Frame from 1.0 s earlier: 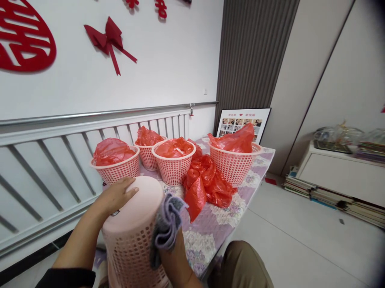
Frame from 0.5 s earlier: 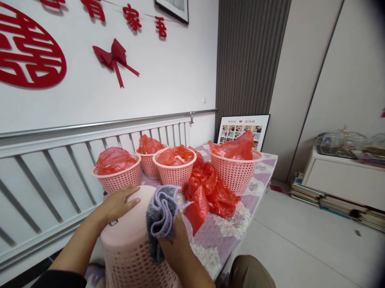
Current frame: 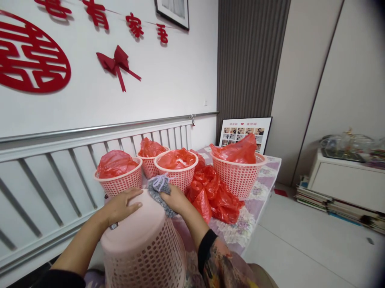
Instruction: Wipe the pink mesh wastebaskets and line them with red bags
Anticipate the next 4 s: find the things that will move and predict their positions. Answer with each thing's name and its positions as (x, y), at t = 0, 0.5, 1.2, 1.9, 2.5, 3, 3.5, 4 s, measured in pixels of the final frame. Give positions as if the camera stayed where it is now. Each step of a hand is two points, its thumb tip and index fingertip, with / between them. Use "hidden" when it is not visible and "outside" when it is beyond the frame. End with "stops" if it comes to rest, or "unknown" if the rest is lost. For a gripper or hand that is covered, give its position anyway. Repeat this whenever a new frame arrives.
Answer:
pink mesh wastebasket: (142, 244) (143, 247) (146, 243) (144, 242) (144, 241) (148, 241) (149, 234) (151, 232)
gray and purple cleaning cloth: (160, 193) (151, 192) (163, 196) (175, 222) (184, 234) (153, 197) (159, 184) (189, 233)
left hand: (141, 203)/(143, 191) (134, 191)/(134, 183) (138, 197)/(131, 185) (143, 200)/(137, 188) (143, 200)/(137, 188) (143, 200)/(139, 189) (143, 201)/(137, 188) (146, 203)/(142, 188)
right hand: (159, 192)/(155, 187) (151, 196)/(148, 191) (163, 196)/(159, 190) (172, 225)/(169, 209) (179, 233)/(177, 224) (154, 199)/(152, 190) (156, 182)/(153, 181) (193, 234)/(190, 220)

